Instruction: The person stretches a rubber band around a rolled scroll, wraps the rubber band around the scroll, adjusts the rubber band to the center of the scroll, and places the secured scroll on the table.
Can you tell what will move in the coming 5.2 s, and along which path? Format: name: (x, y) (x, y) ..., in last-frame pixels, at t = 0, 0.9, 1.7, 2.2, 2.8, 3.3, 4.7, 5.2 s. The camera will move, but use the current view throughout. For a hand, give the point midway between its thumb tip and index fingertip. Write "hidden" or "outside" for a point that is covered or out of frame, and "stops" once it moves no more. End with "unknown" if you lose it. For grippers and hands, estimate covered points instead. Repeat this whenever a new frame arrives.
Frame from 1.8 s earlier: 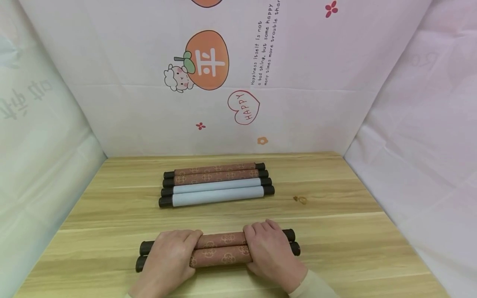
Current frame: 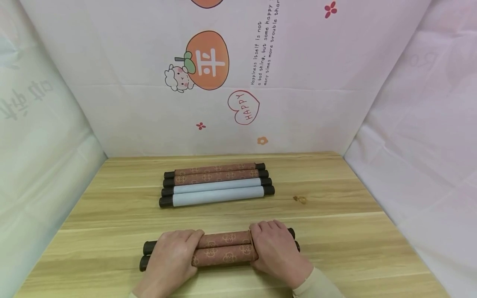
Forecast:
left hand: (201, 246) (202, 247) (211, 250) (203, 243) (202, 239) (206, 243) (211, 244) (207, 242)
right hand: (259, 246) (251, 247) (240, 253) (243, 244) (259, 239) (251, 246) (236, 250) (255, 240)

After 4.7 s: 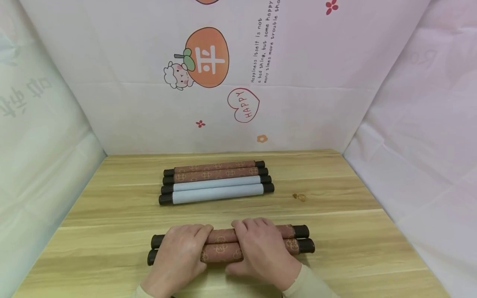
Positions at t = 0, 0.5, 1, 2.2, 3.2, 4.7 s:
brown patterned rolled scroll: (227, 244) (226, 241) (227, 241) (227, 245) (228, 242) (223, 228)
thin yellow rubber band: hidden (239, 239) (239, 239) hidden (234, 240) (227, 224)
right hand: (236, 248) (255, 238) (253, 239) (242, 246) (240, 242) (240, 232)

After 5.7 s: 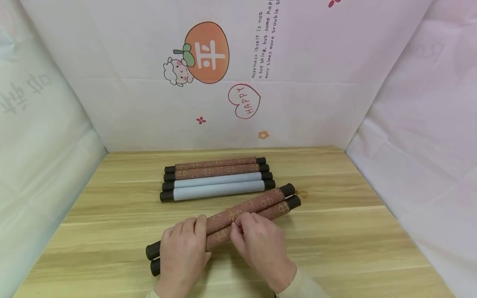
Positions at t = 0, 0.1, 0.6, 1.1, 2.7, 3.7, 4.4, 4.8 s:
brown patterned rolled scroll: (227, 225) (227, 224) (223, 224) (207, 213) (92, 198) stops
thin yellow rubber band: (233, 221) (233, 220) (229, 219) (208, 211) (98, 189) stops
left hand: (209, 232) (209, 231) (209, 231) (197, 229) (99, 216) (96, 218) (95, 215) (95, 215)
right hand: (243, 228) (243, 226) (251, 222) (259, 224) (270, 221) (270, 224) stops

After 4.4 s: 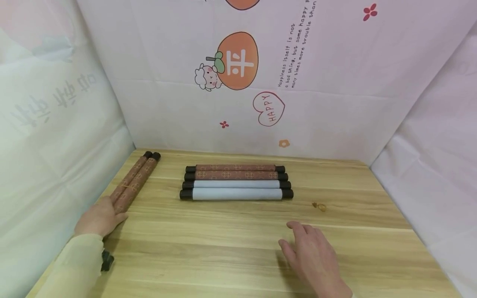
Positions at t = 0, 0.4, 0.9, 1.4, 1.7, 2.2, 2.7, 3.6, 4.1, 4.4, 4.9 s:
left hand: (122, 207) (122, 207) (125, 207) (151, 202) (178, 204) (211, 212) (225, 224) (231, 230) (234, 233) stops
right hand: (289, 233) (290, 234) (292, 233) (295, 230) (299, 228) (312, 214) (317, 203) (321, 211) (322, 210) (320, 205) (317, 199)

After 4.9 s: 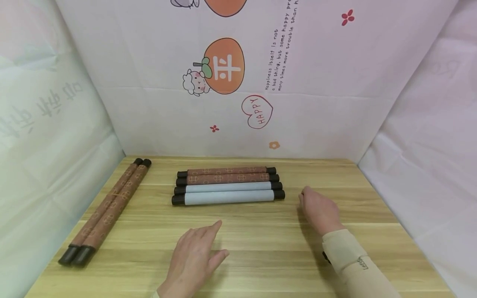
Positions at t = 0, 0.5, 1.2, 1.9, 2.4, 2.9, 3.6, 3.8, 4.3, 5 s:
thin yellow rubber band: hidden (285, 205) (241, 229) (236, 227) (236, 226) (237, 227) (232, 230) stops
left hand: (229, 237) (231, 235) (239, 228) (239, 228) (237, 231) (238, 231) (235, 223) (235, 224) (239, 228) (232, 226)
right hand: (307, 198) (282, 202) (245, 227) (241, 232) (245, 231) (243, 230) (240, 235) stops

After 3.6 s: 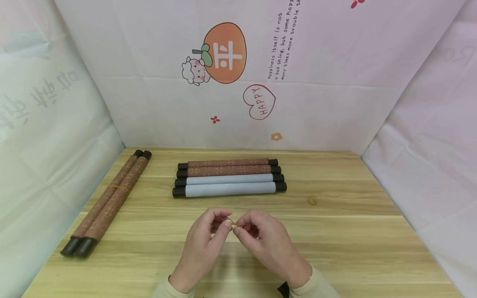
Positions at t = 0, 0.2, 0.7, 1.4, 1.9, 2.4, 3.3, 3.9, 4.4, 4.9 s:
left hand: (236, 218) (236, 219) (240, 223) (233, 221) (239, 225) (231, 219) (234, 222) (233, 221) (226, 214) (224, 212)
right hand: (242, 230) (239, 224) (242, 226) (240, 227) (245, 224) (244, 223) (245, 218) (246, 218) (251, 214) (248, 213)

